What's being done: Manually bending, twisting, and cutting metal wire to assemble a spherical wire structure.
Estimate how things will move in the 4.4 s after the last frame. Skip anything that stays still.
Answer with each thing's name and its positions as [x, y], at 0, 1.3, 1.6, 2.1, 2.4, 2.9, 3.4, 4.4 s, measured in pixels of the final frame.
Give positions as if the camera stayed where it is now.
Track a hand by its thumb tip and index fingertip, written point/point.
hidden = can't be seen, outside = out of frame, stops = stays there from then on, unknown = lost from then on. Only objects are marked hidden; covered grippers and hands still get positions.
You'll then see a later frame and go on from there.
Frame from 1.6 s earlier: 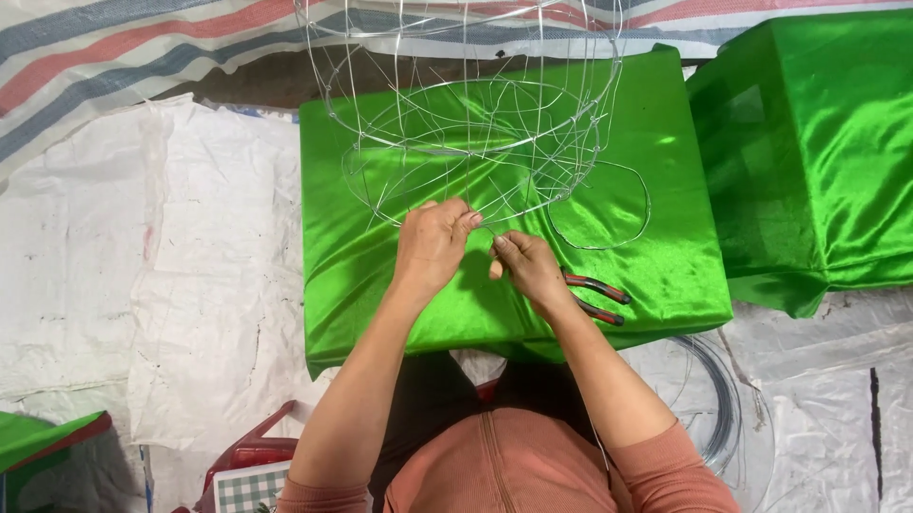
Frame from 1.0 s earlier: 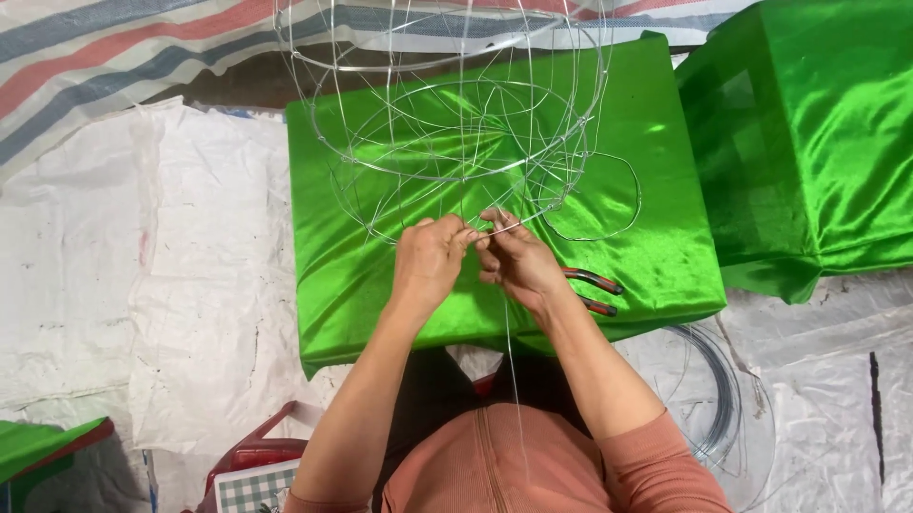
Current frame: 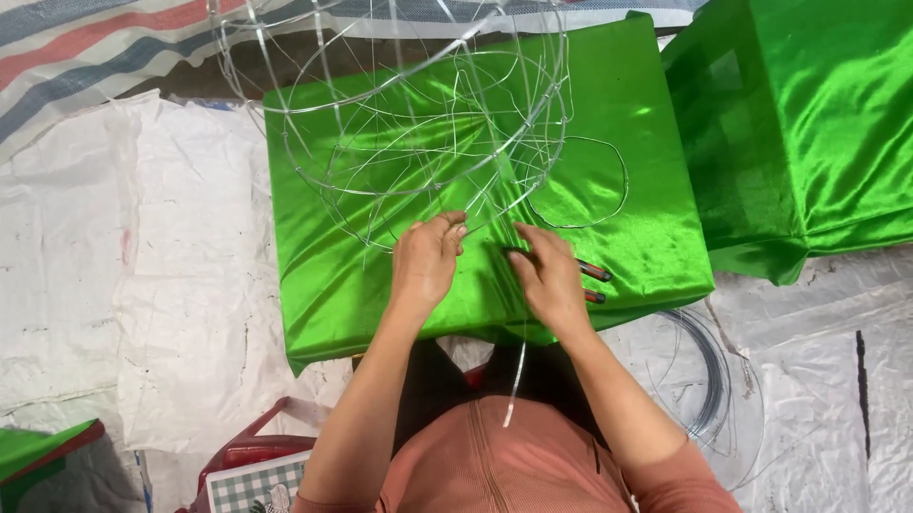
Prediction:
spherical wire cage: [399, 114] [425, 115] [420, 115] [430, 104] [449, 92] [443, 97] [428, 94] [401, 98]
left hand: [461, 232]/[464, 223] [456, 254]/[465, 261] [470, 264]/[480, 255] [469, 224]/[467, 229] [456, 219]/[463, 231] [469, 232]/[471, 245] [475, 227]/[477, 234] [460, 232]/[458, 230]
right hand: [513, 257]/[515, 224] [481, 213]/[473, 232] [467, 276]/[463, 275] [501, 201]/[516, 168] [494, 202]/[492, 216] [562, 188]/[554, 170] [525, 328]/[521, 335] [466, 219]/[475, 221]

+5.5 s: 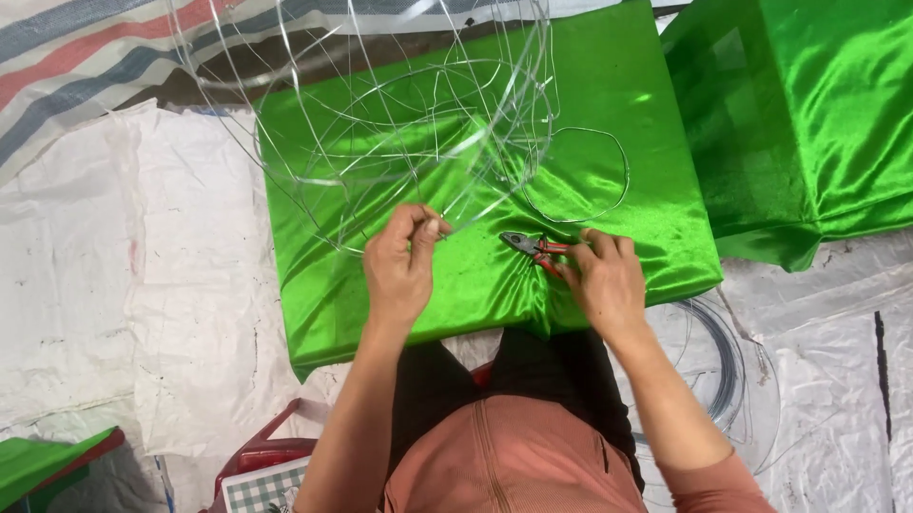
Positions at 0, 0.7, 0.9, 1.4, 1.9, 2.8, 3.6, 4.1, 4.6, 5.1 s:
spherical wire cage: [378, 111] [373, 102] [373, 112] [373, 121] [374, 125] [395, 116] [466, 126] [453, 152] [458, 169] [450, 158]
red and black pliers: [545, 252] [558, 281] [520, 324] [464, 291] [474, 286] [490, 314] [515, 262] [536, 272] stops
left hand: [432, 220]/[441, 226] [403, 213]/[413, 212] [414, 234]/[418, 243] [416, 255]/[425, 264] [416, 253]/[430, 260] [382, 248]/[410, 253] [458, 268]/[469, 265] [451, 290]/[462, 290] [446, 287]/[449, 295] [448, 299]/[449, 307]
right hand: [564, 268]/[573, 255] [571, 295]/[571, 300] [522, 355]/[511, 338] [473, 334]/[463, 315] [490, 321]/[480, 314] [506, 313]/[507, 315] [525, 287]/[524, 274] [480, 302]/[477, 294] [463, 301]/[454, 291] [460, 295]/[458, 286]

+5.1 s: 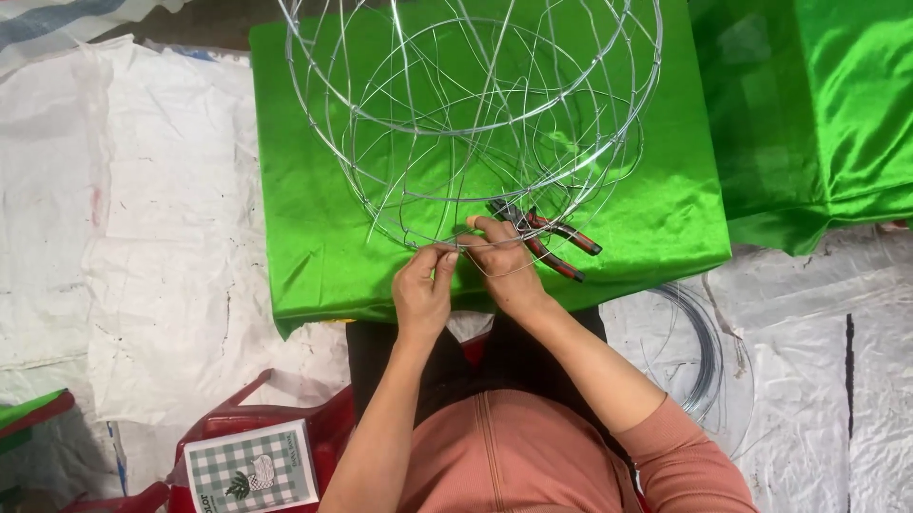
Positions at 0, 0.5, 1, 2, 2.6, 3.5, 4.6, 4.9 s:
spherical wire cage: [468, 97] [451, 112] [447, 112] [437, 93] [428, 103] [452, 109] [467, 73] [470, 78]
red and black pliers: [544, 235] [544, 235] [544, 235] [536, 223] [580, 237] [554, 268] [583, 244] [583, 244]
left hand: [454, 251]/[454, 260] [452, 250]/[445, 271] [451, 265]/[446, 246] [426, 230]/[441, 240] [419, 239]/[427, 247] [426, 254]/[428, 237] [429, 250]/[426, 237] [431, 247]/[429, 236]
right hand: [463, 252]/[463, 242] [454, 253]/[458, 252] [460, 241]/[453, 243] [552, 256]/[559, 241] [592, 263]/[596, 254] [563, 306]/[565, 286] [454, 245]/[448, 221] [449, 242]/[441, 217]

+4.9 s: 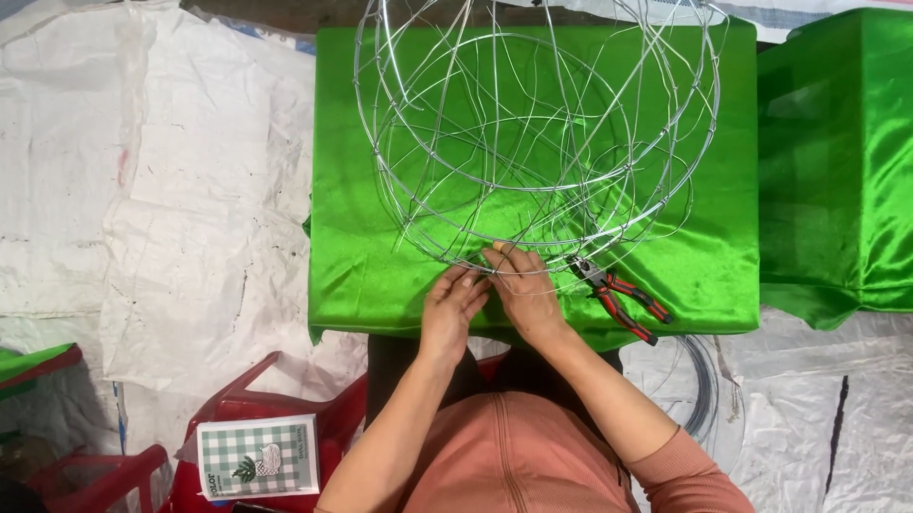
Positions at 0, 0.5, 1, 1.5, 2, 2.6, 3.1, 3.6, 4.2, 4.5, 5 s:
spherical wire cage: [535, 121] [531, 124] [530, 121] [511, 119] [506, 111] [502, 121] [524, 109] [518, 113] [521, 116] stops
left hand: [470, 278]/[467, 264] [472, 301]/[466, 278] [510, 278]/[518, 270] [511, 267]/[525, 268] [500, 267]/[515, 273] [486, 291]/[499, 274] [510, 285]/[513, 285] [497, 288]/[505, 270] [499, 284]/[512, 277] [484, 295]/[493, 277] [499, 285]/[496, 285]
right hand: [488, 275]/[485, 252] [493, 269]/[486, 264] [493, 276]/[500, 274] [490, 281]/[509, 286] [496, 291]/[509, 284] [510, 277]/[511, 280] [497, 290]/[506, 279] [514, 282]/[517, 280] [526, 300]/[520, 287] [516, 302]/[506, 307] [514, 313]/[507, 308]

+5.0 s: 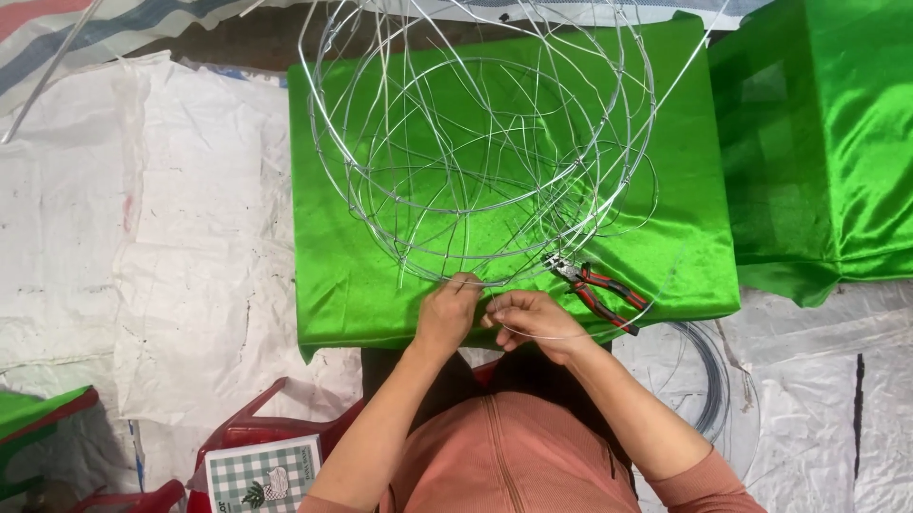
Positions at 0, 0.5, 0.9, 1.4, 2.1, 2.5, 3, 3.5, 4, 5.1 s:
spherical wire cage: [482, 131] [486, 133] [479, 127] [472, 70] [465, 58] [459, 63] [449, 69] [455, 57] [459, 41] [473, 73]
left hand: [480, 290]/[477, 291] [491, 286]/[489, 282] [492, 279]/[493, 283] [488, 220]/[489, 216] [496, 224]/[487, 218] [499, 219]/[488, 222] [490, 211]/[495, 222] [498, 194]/[500, 206] [511, 198]/[510, 208] [505, 223]/[511, 218]
right hand: [494, 316]/[487, 311] [496, 317]/[490, 309] [513, 291]/[506, 291] [539, 275]/[531, 261] [491, 120]/[506, 111] [484, 136]/[472, 109] [536, 200]/[550, 163] [512, 227]/[531, 215] [508, 218]/[523, 195] [583, 188]/[552, 181]

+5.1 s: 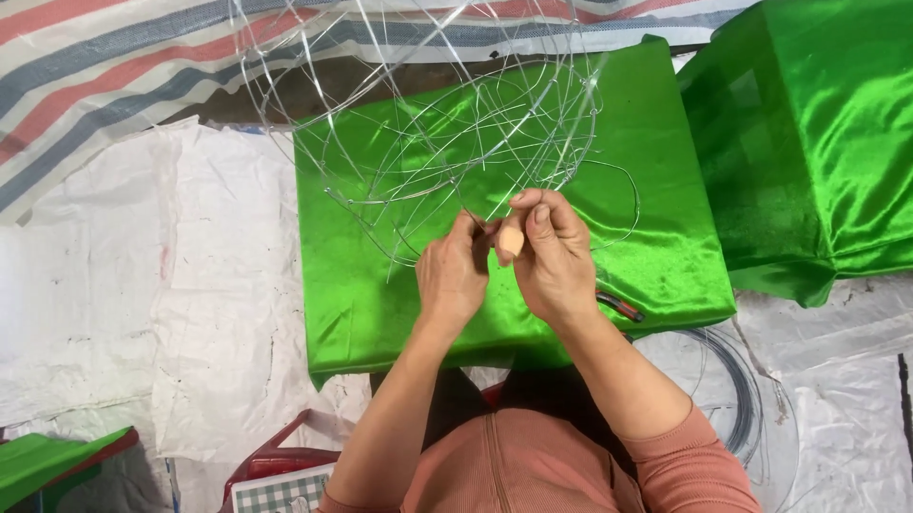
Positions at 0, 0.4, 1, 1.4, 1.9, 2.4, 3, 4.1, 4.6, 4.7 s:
spherical wire cage: [435, 117] [422, 120] [439, 130] [425, 138] [424, 139] [437, 155] [415, 158] [494, 179] [522, 172] [525, 172]
red and black pliers: [619, 305] [619, 305] [619, 305] [619, 305] [619, 305] [575, 294] [590, 308] [573, 347] [552, 325] [551, 327]
left hand: [483, 244]/[488, 239] [488, 233]/[495, 238] [517, 234]/[519, 225] [511, 253]/[516, 220] [504, 256]/[501, 253] [497, 267]/[492, 272] [496, 295]/[473, 249] [514, 305]/[516, 292] [521, 307]/[519, 283] [521, 308]/[521, 284]
right hand: [539, 207]/[512, 204] [560, 225]/[538, 221] [609, 224]/[597, 219] [606, 217]/[585, 210] [588, 233]/[563, 223] [583, 323]/[596, 306] [604, 312]/[605, 323] [583, 392]/[569, 371] [564, 360]/[566, 357] [563, 359]/[566, 357]

